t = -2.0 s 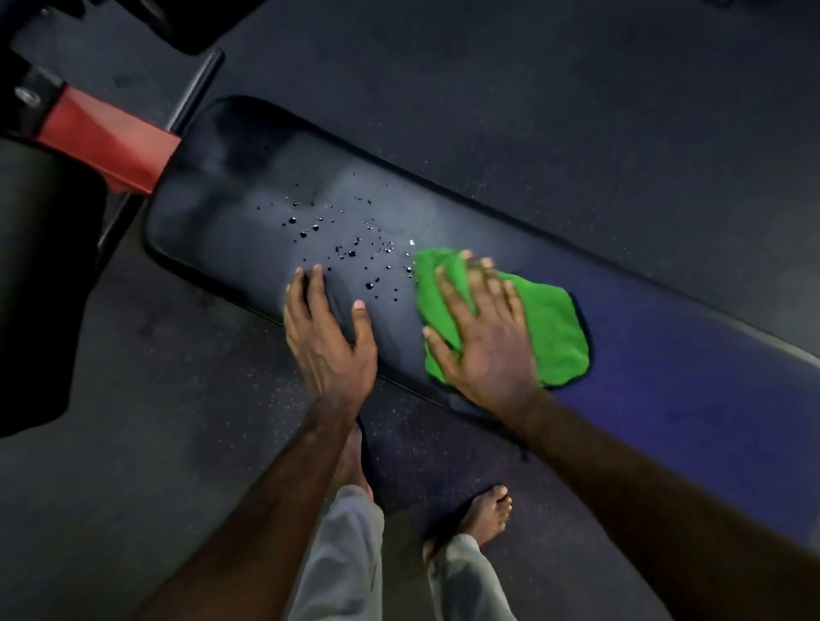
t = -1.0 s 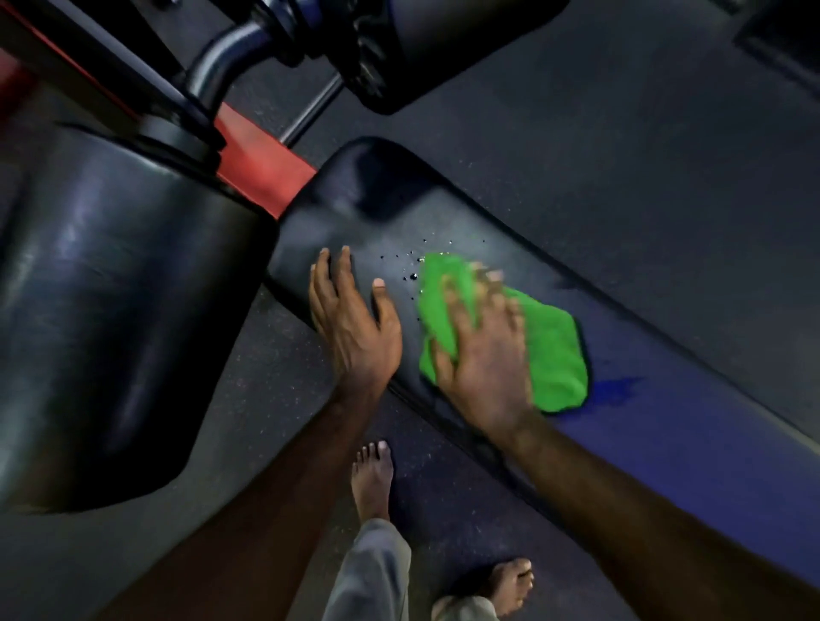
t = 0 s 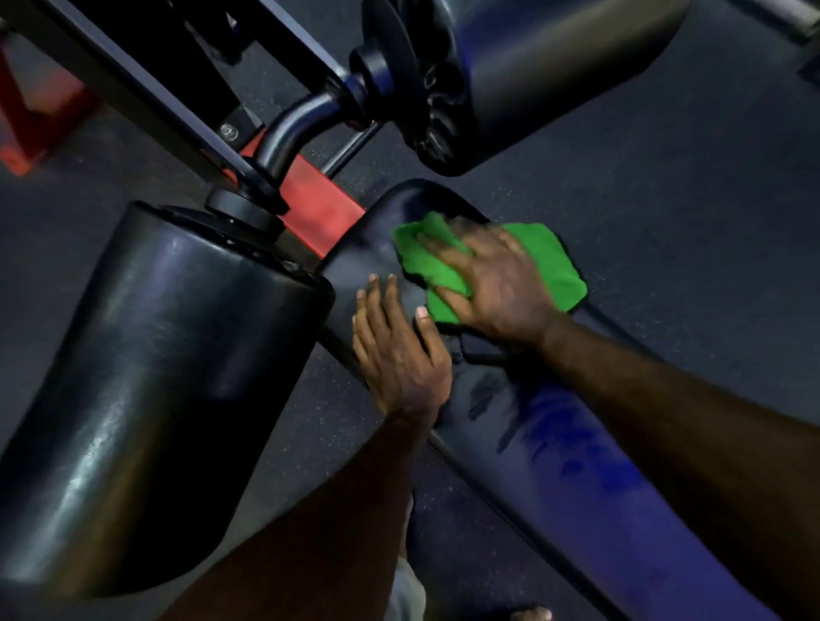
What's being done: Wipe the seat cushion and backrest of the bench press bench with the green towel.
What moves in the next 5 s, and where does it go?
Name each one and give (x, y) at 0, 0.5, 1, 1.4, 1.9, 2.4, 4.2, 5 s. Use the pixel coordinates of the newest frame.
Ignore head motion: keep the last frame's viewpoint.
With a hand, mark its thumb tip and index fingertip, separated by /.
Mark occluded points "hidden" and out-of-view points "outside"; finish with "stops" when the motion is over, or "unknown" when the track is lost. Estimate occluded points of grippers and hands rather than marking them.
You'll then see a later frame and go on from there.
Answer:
green towel: (489, 274) (456, 244) (496, 253) (533, 308) (555, 358) (602, 443) hidden (459, 334)
left hand: (415, 310)/(387, 283) (414, 317)/(380, 279) (411, 320)/(379, 280) (411, 319)/(386, 282) (415, 315)/(391, 279) (374, 329)/(339, 310) unknown
right hand: (438, 285)/(429, 231) (385, 252)/(387, 213) (444, 222)/(464, 193) (476, 308)/(489, 257) (505, 370)/(508, 314) (539, 415)/(588, 374) unknown

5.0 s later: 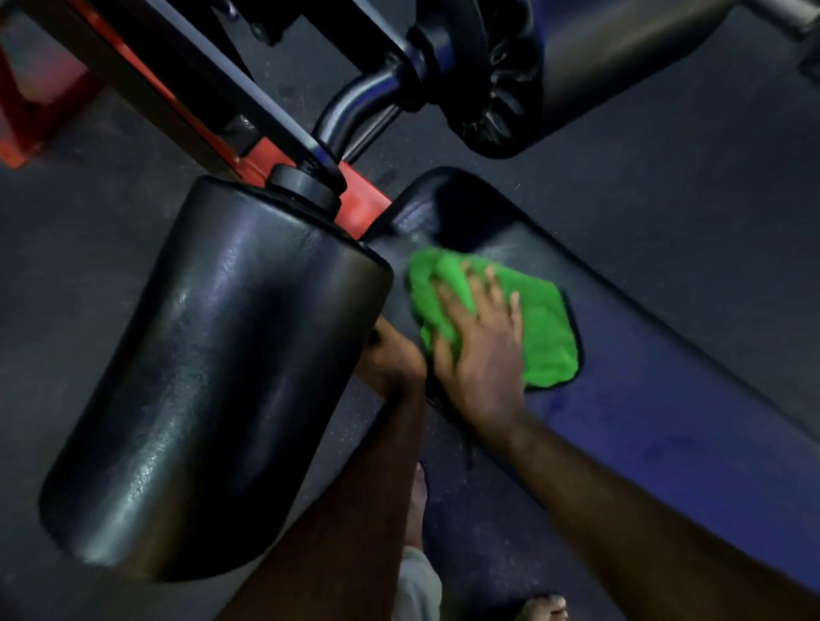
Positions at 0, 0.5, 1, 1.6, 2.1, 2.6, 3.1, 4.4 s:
green towel: (495, 320) (568, 389) (678, 483) outside outside outside outside outside
right hand: (434, 336)/(431, 290) (516, 413)/(514, 356) (608, 470)/(640, 418) (761, 521)/(805, 486) (748, 606)/(785, 547) outside outside (767, 620)/(796, 558)

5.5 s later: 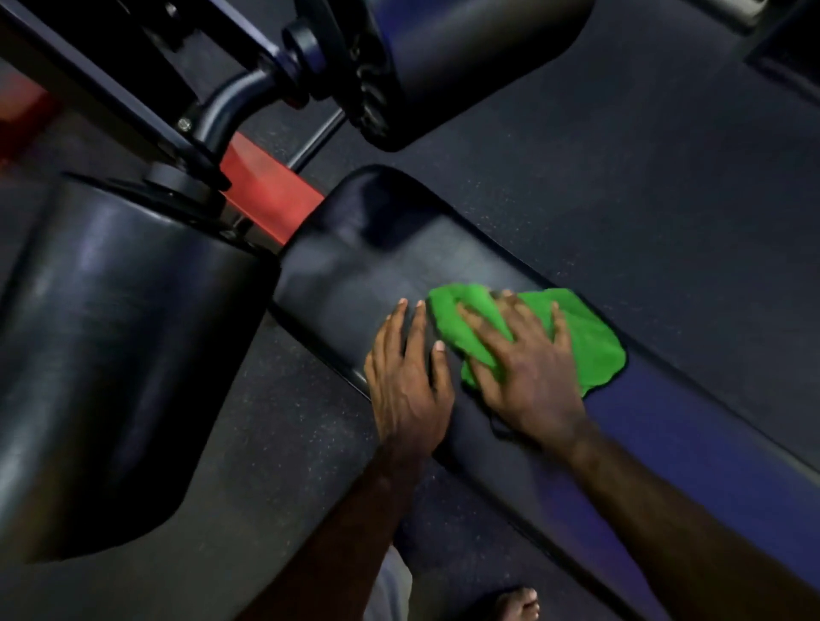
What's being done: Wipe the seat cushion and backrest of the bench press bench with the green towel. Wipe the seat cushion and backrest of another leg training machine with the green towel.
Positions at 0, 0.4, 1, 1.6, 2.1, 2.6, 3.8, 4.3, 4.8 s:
green towel: (528, 338) (484, 276) (365, 226) (341, 243) (433, 289) (489, 362) hidden hidden hidden
left hand: (435, 344)/(415, 305) (377, 312)/(355, 279) (332, 325)/(294, 312) (301, 341)/(290, 341) (300, 331)/(319, 333) (387, 370)/(358, 377) unknown
right hand: (473, 359)/(467, 303) (430, 284)/(432, 233) (312, 259)/(292, 224) (266, 298)/(266, 261) (368, 298)/(372, 261) (437, 387)/(429, 344) unknown

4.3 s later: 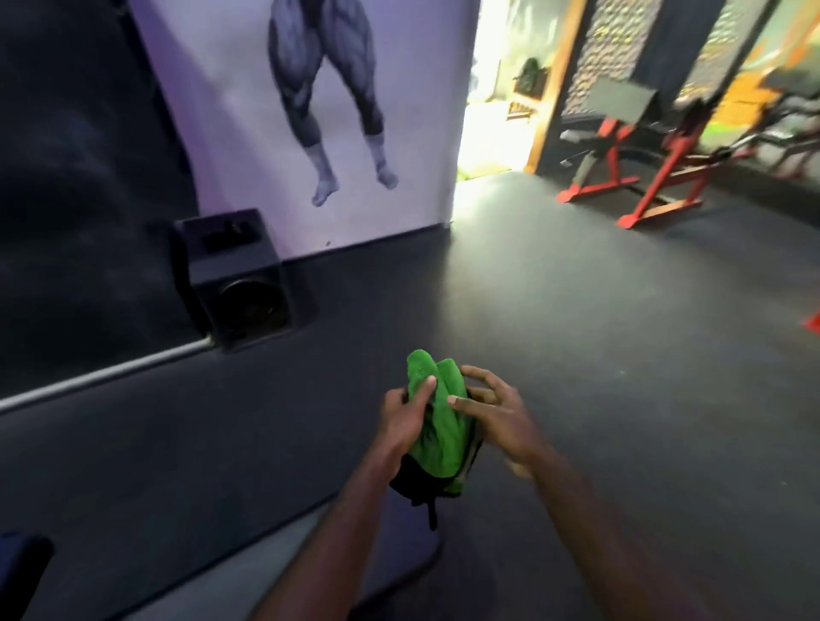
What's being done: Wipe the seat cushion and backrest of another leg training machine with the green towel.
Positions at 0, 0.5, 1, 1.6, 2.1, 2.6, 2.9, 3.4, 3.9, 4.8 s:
green towel: (437, 425) (630, 332) outside outside outside outside (804, 102) (759, 91) (706, 82) (628, 74)
left hand: (432, 381)/(438, 402) (651, 303)/(646, 308) outside outside outside outside (809, 78)/(802, 88) (768, 74)/(762, 78) (709, 68)/(703, 72) (632, 63)/(627, 68)
right hand: (447, 406)/(453, 377) (671, 324)/(658, 329) outside outside outside outside (807, 95)/(804, 96) (764, 79)/(759, 84) (709, 72)/(704, 77) (630, 65)/(628, 70)

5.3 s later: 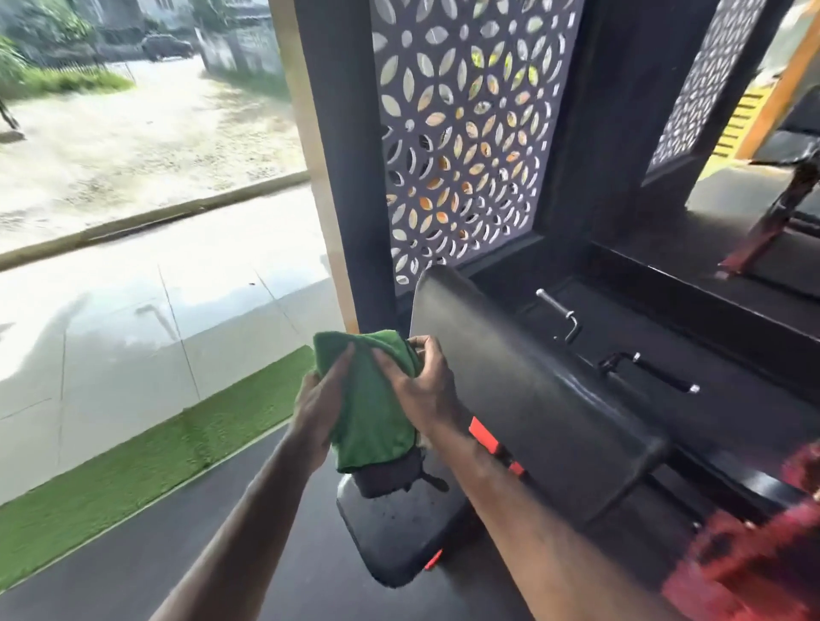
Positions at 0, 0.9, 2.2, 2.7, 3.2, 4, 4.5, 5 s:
green towel: (372, 410) (404, 309) (482, 313) (466, 301) (497, 314) (528, 346) (552, 358) (587, 371)
left hand: (356, 346)/(359, 365) (433, 289)/(433, 298) (488, 274)/(495, 279) (485, 261)/(491, 269) (490, 281)/(491, 289) (510, 307)/(513, 309) (511, 311)/(516, 311) (511, 303)/(519, 303)
right hand: (374, 354)/(401, 351) (404, 303)/(448, 284) (482, 296)/(501, 301) (467, 289)/(487, 291) (500, 295)/(517, 309) (528, 335)/(554, 341) (557, 343)/(580, 359) (593, 345)/(602, 368)

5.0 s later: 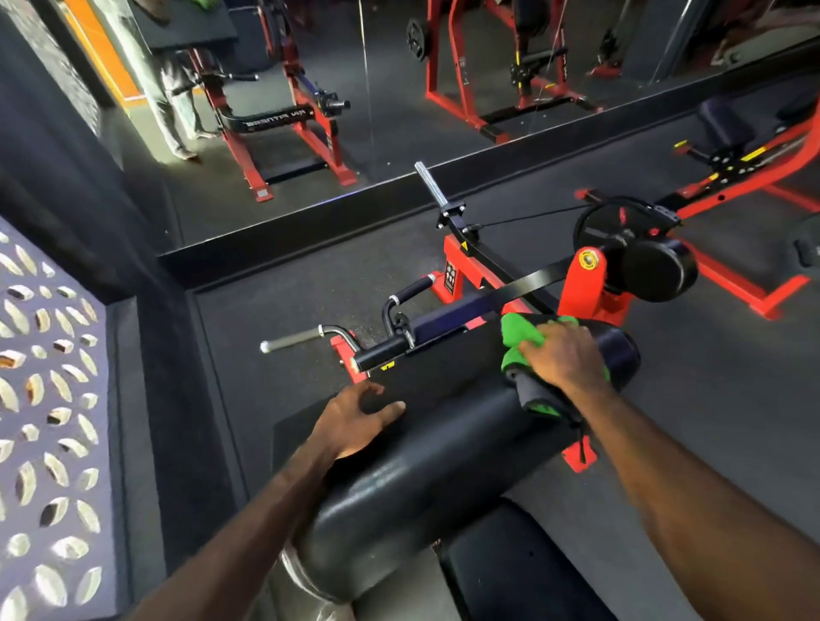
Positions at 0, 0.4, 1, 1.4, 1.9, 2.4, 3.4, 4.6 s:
green towel: (546, 361) (496, 365) (483, 379) (476, 372) (399, 398) (460, 390) (534, 348) (474, 351)
left hand: (397, 405)/(382, 392) (374, 408)/(373, 398) (383, 389)/(391, 387) (386, 384)/(395, 376) (378, 383)/(397, 378) (382, 383)/(403, 367) (464, 337)/(472, 331) (458, 338)/(461, 349)
right hand: (519, 340)/(535, 344) (468, 355)/(486, 345) (468, 357)/(483, 350) (456, 349)/(468, 343) (382, 386)/(396, 371) (450, 377)/(476, 355) (515, 344)/(541, 324) (445, 344)/(459, 333)

